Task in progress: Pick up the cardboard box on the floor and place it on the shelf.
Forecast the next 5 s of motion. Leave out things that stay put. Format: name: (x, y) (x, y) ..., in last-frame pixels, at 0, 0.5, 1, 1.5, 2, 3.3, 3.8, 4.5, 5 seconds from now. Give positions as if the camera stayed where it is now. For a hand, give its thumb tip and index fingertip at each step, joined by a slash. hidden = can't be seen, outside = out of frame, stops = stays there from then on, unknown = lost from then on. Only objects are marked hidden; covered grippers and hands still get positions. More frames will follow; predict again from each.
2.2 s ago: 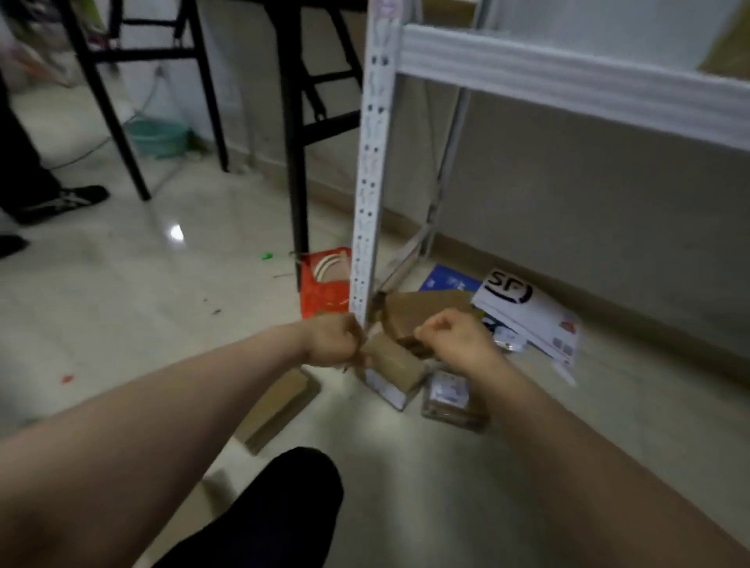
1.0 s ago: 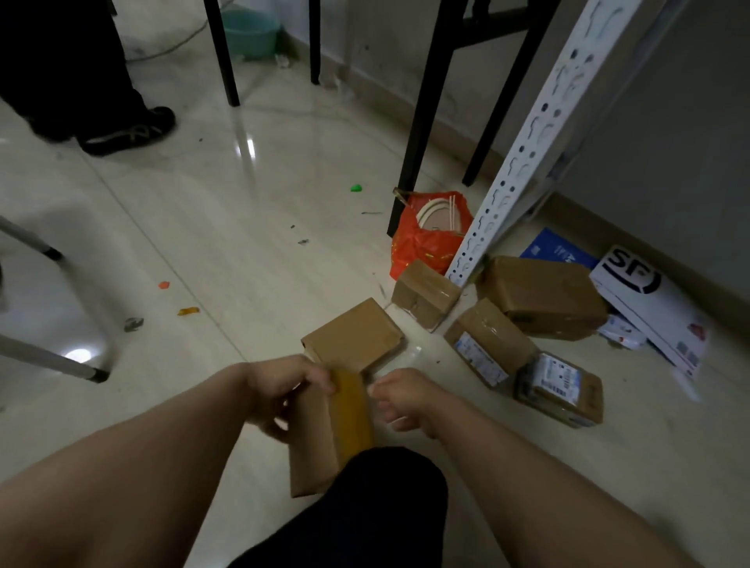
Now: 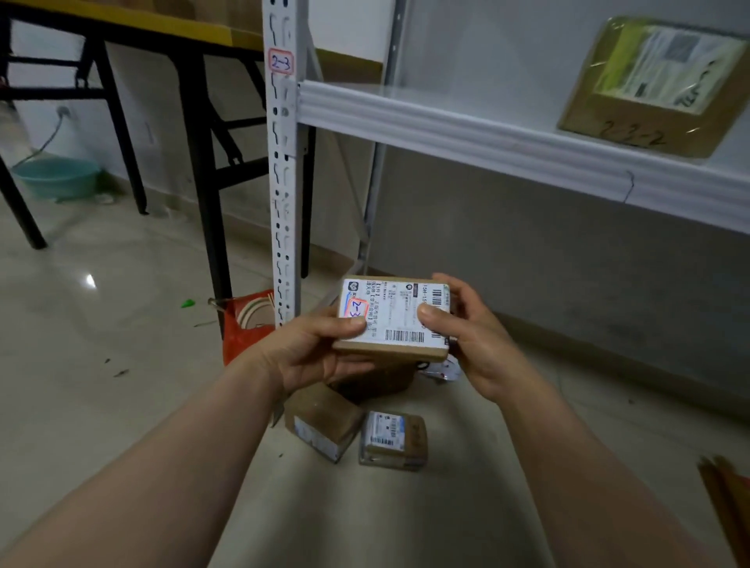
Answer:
small cardboard box with yellow tape, marked 2-3-7: (393, 316) (396, 252) (432, 271) (493, 228) outside outside outside outside outside
left hand: (372, 332)/(382, 315) (396, 307)/(402, 275) (398, 277)/(387, 262) (465, 267)/(458, 244) outside outside outside outside outside
right hand: (416, 316)/(429, 279) (427, 295)/(443, 270) (447, 280)/(451, 254) (510, 239)/(515, 216) outside outside outside outside outside

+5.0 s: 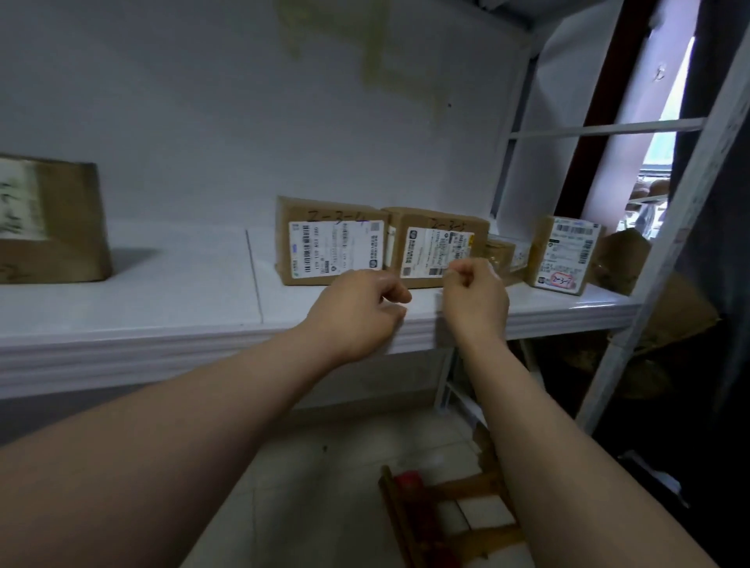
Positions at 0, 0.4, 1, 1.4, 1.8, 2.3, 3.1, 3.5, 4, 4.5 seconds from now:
left hand: (406, 301)/(411, 292) (48, 394)/(58, 390) unknown
right hand: (454, 266)/(449, 269) (169, 304)/(172, 318) unknown

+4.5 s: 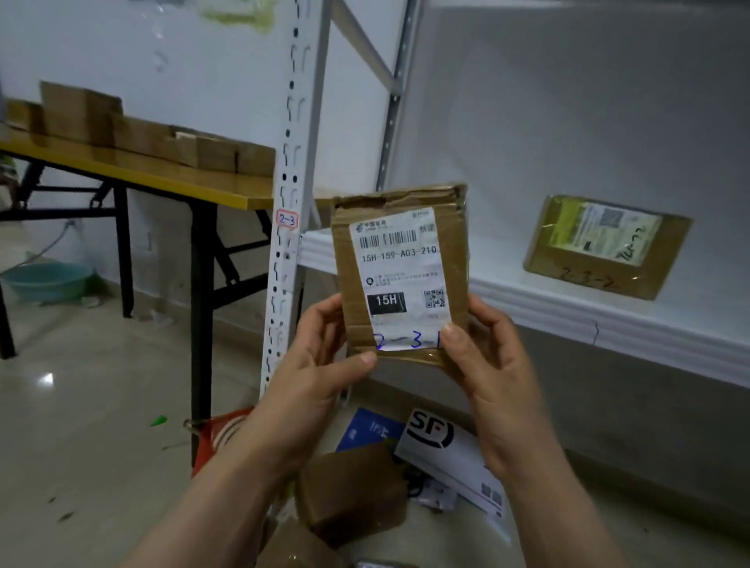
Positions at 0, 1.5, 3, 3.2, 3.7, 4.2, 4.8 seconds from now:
flat cardboard box marked 2-3-1: (402, 275) (450, 200) stops
cardboard box with blue-striped label, marked 2-1-5: (300, 548) hidden (305, 563) outside (314, 540) (304, 459) (349, 457)
left hand: (375, 366)/(360, 297) (409, 224)/(404, 205) outside/(263, 526) outside/(267, 559) (283, 515)/(282, 537) (284, 500)/(265, 436) (305, 502)/(323, 437)
right hand: (443, 328)/(460, 294) (485, 230)/(491, 220) outside/(342, 560) outside/(346, 556) (341, 511)/(341, 538) (341, 448)/(349, 467) (373, 442)/(371, 456)

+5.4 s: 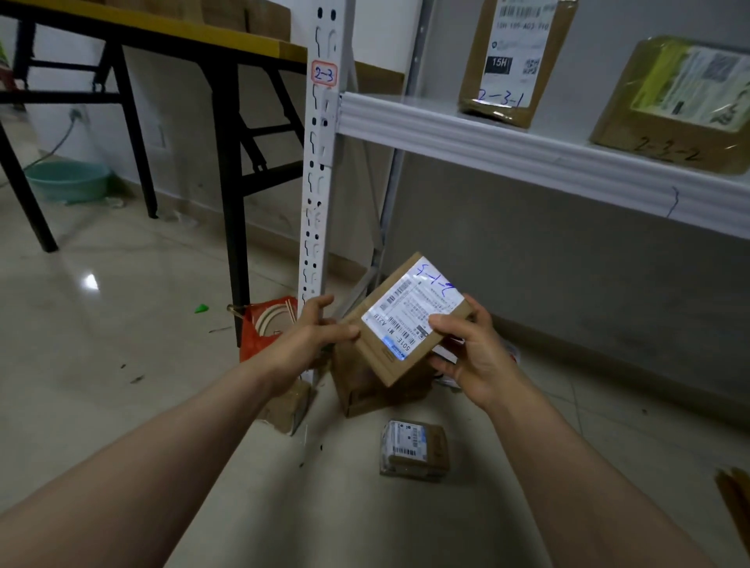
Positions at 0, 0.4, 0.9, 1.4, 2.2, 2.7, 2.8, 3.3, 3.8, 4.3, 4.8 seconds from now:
cardboard box with blue-striped label, marked 2-1-5: (409, 319) (397, 294) (389, 306) (454, 175) hidden hidden hidden hidden hidden hidden hidden
left hand: (361, 328)/(339, 294) (370, 325)/(367, 311) (358, 295)/(323, 253) (412, 224)/(388, 172) unknown
right hand: (426, 325)/(446, 293) (410, 321)/(419, 291) (415, 316)/(424, 292) (467, 220)/(468, 207) unknown

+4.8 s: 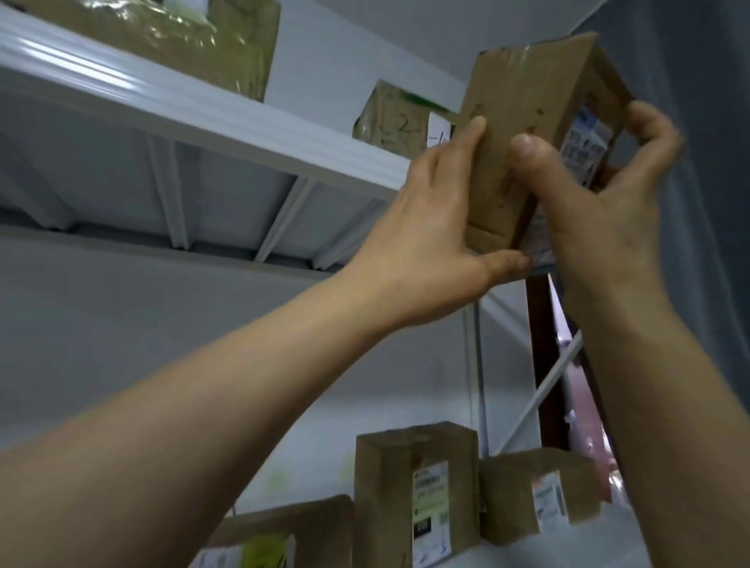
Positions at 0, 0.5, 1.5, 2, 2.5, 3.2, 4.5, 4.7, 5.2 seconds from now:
cardboard box with blue-striped label, marked 2-1-5: (541, 146) (604, 165) (542, 177) (551, 179) (569, 179) hidden hidden hidden hidden
left hand: (532, 256)/(475, 115) (536, 237)/(562, 164) (515, 252)/(533, 189) (513, 255)/(532, 194) (407, 288)/(414, 243) unknown
right hand: (530, 139)/(623, 109) (581, 185)/(648, 145) (533, 194)/(563, 194) (541, 193)/(543, 202) (471, 204)/(481, 210) unknown

